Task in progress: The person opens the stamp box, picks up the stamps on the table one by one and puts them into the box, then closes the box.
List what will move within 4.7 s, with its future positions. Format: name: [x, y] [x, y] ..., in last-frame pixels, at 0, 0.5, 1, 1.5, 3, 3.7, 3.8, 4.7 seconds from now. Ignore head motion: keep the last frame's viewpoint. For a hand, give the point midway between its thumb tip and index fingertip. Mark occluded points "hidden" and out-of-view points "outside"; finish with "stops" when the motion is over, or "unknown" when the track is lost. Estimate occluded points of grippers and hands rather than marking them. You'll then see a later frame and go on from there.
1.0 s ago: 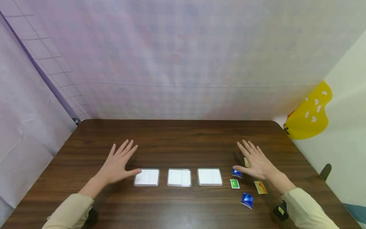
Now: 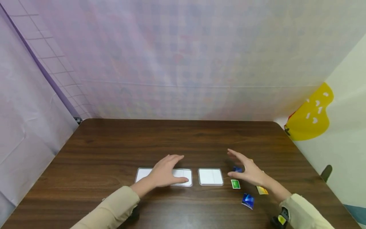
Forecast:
clear plastic box lid: [210, 177] [210, 177] [210, 177] [211, 176] [212, 174] [211, 160] [211, 160] [209, 156]
left hand: [191, 166] [201, 170] [204, 174] stops
right hand: [232, 160] [224, 169] [222, 174] [221, 174] [223, 173] [222, 160] [222, 159] [220, 155]

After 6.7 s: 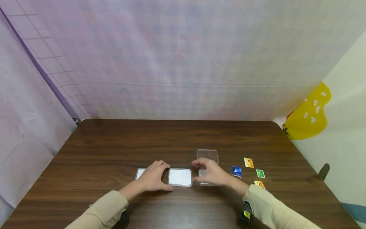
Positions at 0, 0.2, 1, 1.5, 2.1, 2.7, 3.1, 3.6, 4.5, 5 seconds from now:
clear plastic box lid: [180, 177] [180, 177] [180, 177] [180, 177] [180, 177] [181, 174] [183, 168] [183, 161] [181, 157] [180, 157]
right hand: [197, 170] [194, 171] [193, 175] [192, 176] [192, 176] [194, 171] [195, 166] [195, 160] [192, 155] [192, 154]

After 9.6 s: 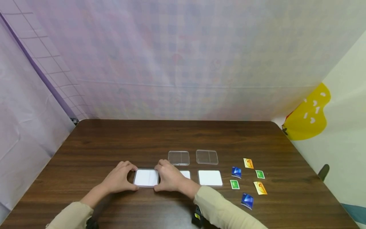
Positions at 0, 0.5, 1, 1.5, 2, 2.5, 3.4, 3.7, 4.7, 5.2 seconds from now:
clear plastic box lid: [146, 177] [146, 177] [147, 177] [147, 177] [146, 177] [146, 178] [149, 165] [149, 161] [147, 157] [147, 158]
right hand: [161, 177] [161, 177] [162, 177] [162, 177] [161, 176] [161, 177] [162, 165] [163, 160] [160, 156] [160, 157]

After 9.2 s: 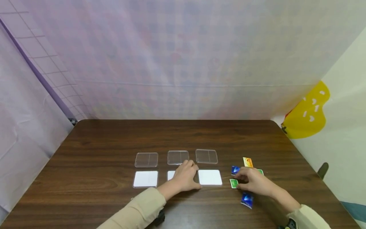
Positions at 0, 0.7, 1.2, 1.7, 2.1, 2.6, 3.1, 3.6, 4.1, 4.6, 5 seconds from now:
green stamp: [234, 183] [234, 183] [234, 183] [234, 184] [234, 183] [234, 183] [235, 184] [234, 181] [228, 173] [219, 170] [212, 172]
right hand: [239, 181] [239, 181] [239, 181] [239, 182] [240, 182] [241, 178] [242, 179] [240, 177] [236, 169] [226, 167] [219, 167]

